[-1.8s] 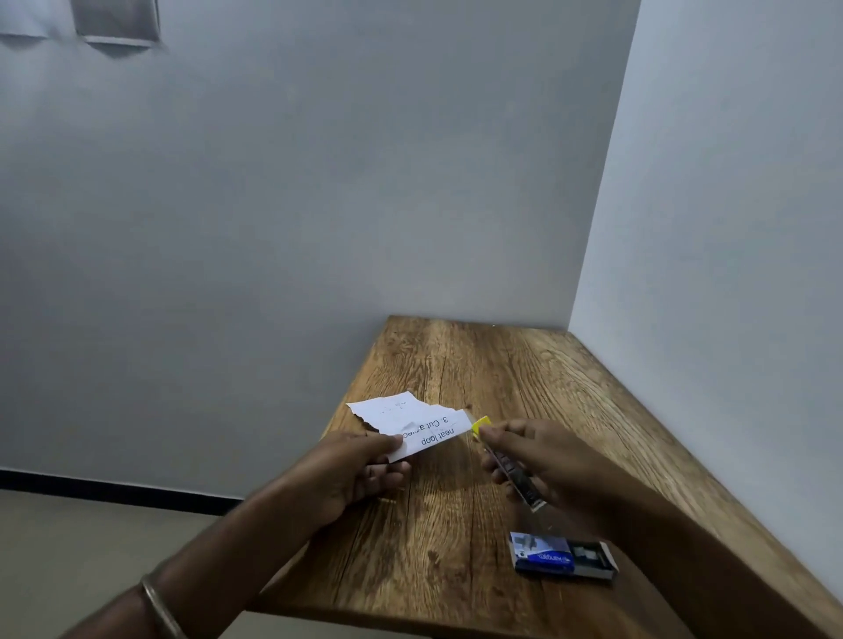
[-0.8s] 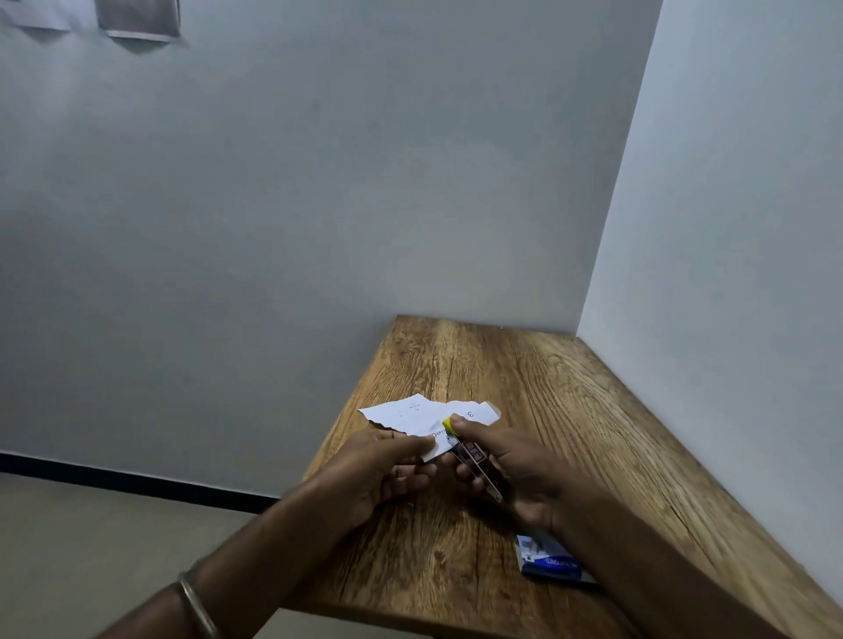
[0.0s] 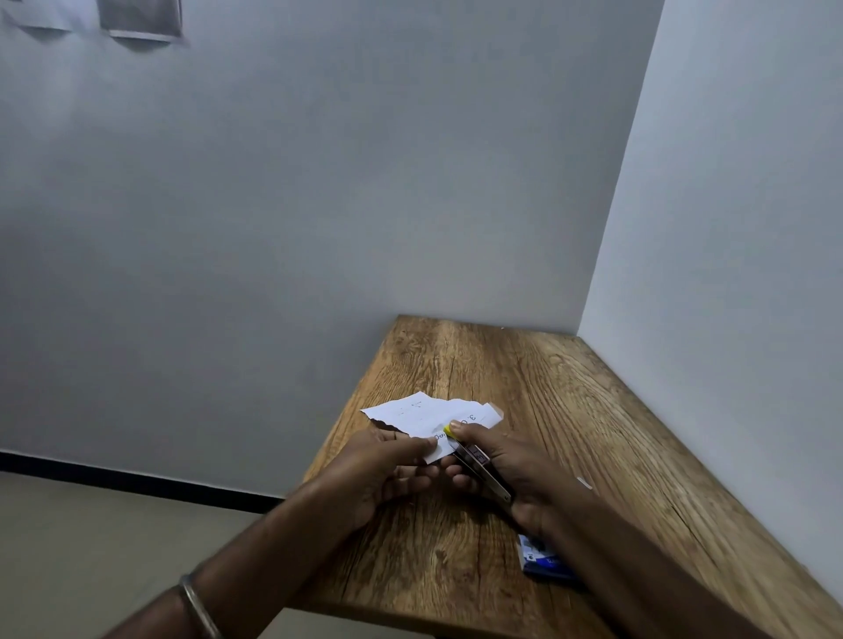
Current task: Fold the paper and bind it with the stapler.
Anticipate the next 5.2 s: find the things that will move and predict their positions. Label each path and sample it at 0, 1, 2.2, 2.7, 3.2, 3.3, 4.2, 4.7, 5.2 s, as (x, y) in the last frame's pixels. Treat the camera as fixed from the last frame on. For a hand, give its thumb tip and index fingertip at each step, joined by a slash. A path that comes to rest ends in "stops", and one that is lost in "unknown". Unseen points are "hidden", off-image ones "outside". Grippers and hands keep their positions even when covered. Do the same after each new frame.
white paper with writing: (427, 415) (419, 420) (425, 423) (427, 423) (412, 422) (420, 419) (421, 426) (419, 384) (418, 352)
yellow and silver stapler: (478, 464) (476, 463) (555, 498) (560, 505) stops
left hand: (439, 448)/(438, 454) (437, 447)/(436, 455) (437, 446)/(431, 454) (438, 447)/(430, 454) (422, 432)/(417, 451) (394, 408)/(373, 429) (394, 458)/(400, 457) (394, 408)/(397, 409) (398, 371)/(398, 382)
right hand: (445, 430)/(439, 451) (453, 419)/(439, 458) (543, 516)/(529, 476) (546, 482)/(539, 439) (481, 432)/(474, 436) (479, 435)/(474, 440) (432, 469)/(433, 465) (429, 431)/(429, 415) (429, 393)/(431, 370)

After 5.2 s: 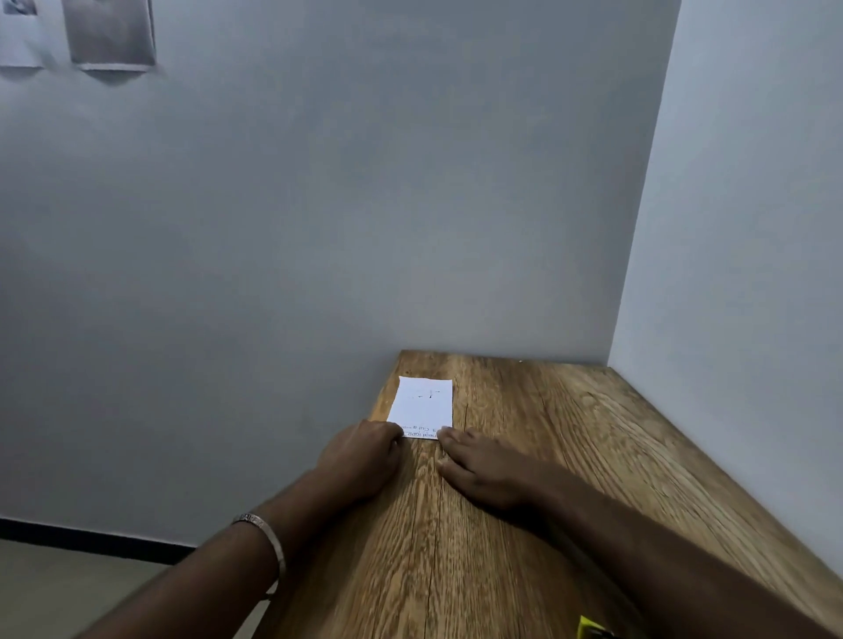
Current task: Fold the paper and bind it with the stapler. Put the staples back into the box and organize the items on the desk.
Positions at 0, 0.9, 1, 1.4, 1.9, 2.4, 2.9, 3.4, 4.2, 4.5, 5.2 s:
small strip of staples: (672, 624) (672, 624) (672, 624) (672, 624) (672, 624) (672, 624) (672, 624) (670, 622) outside hidden hidden
left hand: (398, 434)/(398, 445) (404, 420)/(399, 421) (404, 421)/(398, 417) (409, 457)/(407, 472) (448, 581)/(449, 580) (466, 606)/(480, 564) outside outside outside outside outside
right hand: (438, 462)/(440, 426) (433, 451)/(436, 414) (433, 451)/(437, 412) (454, 488)/(460, 453) (595, 553)/(631, 616) (651, 557)/(627, 540) outside/(695, 590) (668, 629)/(646, 591) outside outside outside

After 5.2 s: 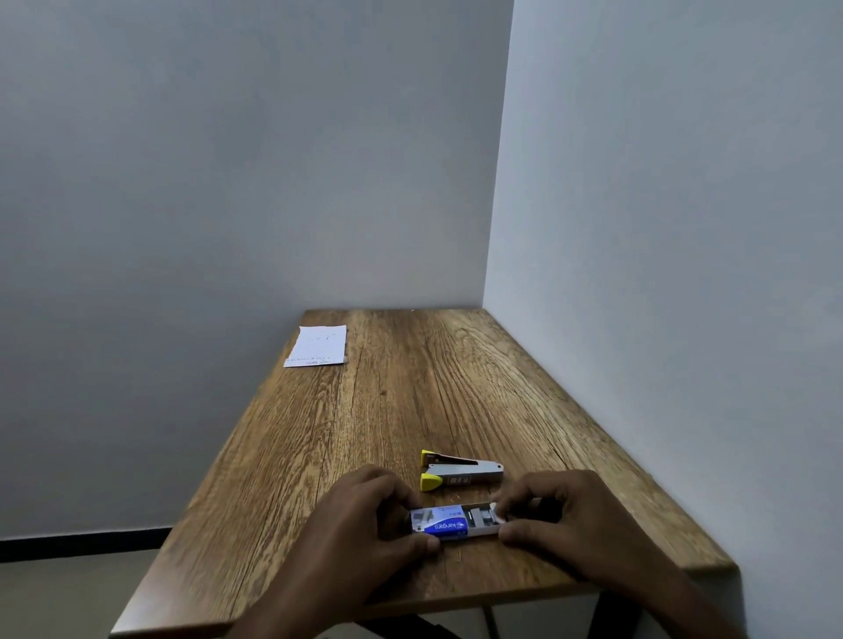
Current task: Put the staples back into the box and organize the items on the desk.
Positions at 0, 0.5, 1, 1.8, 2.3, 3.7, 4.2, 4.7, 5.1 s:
blue staple box: (452, 522) (446, 523) (447, 524) (451, 524) (451, 526) (450, 525) (439, 525) (441, 518) (459, 448)
left hand: (438, 543)/(421, 508) (427, 544)/(423, 511) (426, 540)/(420, 512) (428, 541)/(422, 513) (427, 542)/(422, 517) (428, 543)/(421, 511) (426, 543)/(422, 512) (430, 535)/(424, 504) (447, 453)/(445, 426)
right hand: (499, 531)/(493, 505) (485, 531)/(479, 513) (490, 530)/(484, 519) (497, 529)/(481, 481) (496, 529)/(474, 504) (497, 534)/(482, 508) (463, 531)/(458, 475) (464, 532)/(455, 481) (480, 461)/(474, 440)

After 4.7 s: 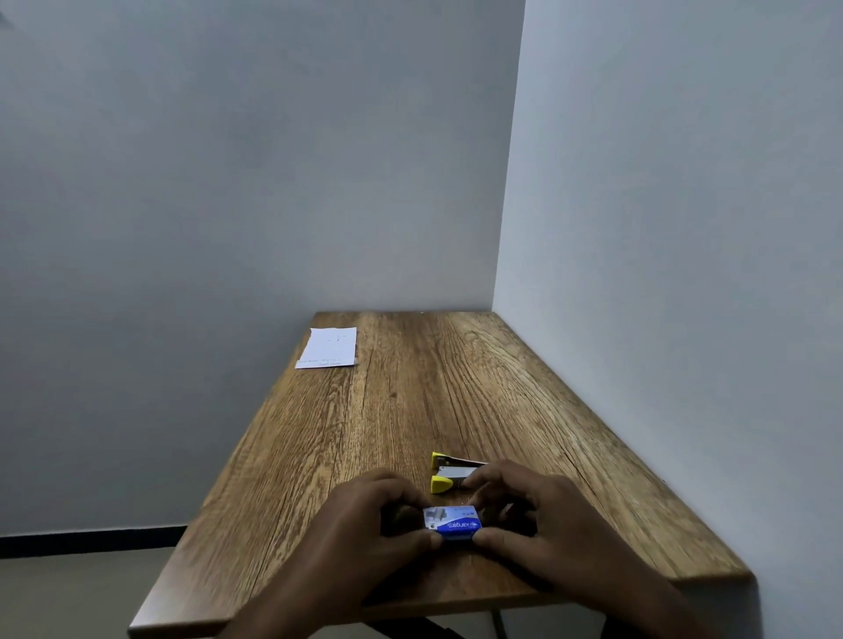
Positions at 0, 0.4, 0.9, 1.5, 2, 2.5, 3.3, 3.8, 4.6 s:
yellow and silver stapler: (454, 473) (454, 473) (454, 473) (476, 480) (477, 480) (476, 469) (471, 362) (459, 331) (456, 327)
blue staple box: (452, 520) (471, 451) (473, 462) (473, 462) (473, 461) (475, 457) (469, 368) (459, 335) (456, 327)
left hand: (441, 537)/(435, 506) (458, 455)/(457, 429) (459, 475)/(451, 428) (446, 483)/(448, 442) (453, 478)/(461, 439) (449, 476)/(462, 437) (455, 376)/(460, 362) (445, 340)/(450, 325) (440, 332)/(445, 319)
right hand: (475, 535)/(466, 484) (492, 464)/(485, 443) (496, 488)/(490, 447) (494, 481)/(482, 447) (495, 483)/(482, 448) (494, 474)/(479, 444) (480, 373)/(473, 357) (468, 339)/(460, 327) (467, 333)/(459, 318)

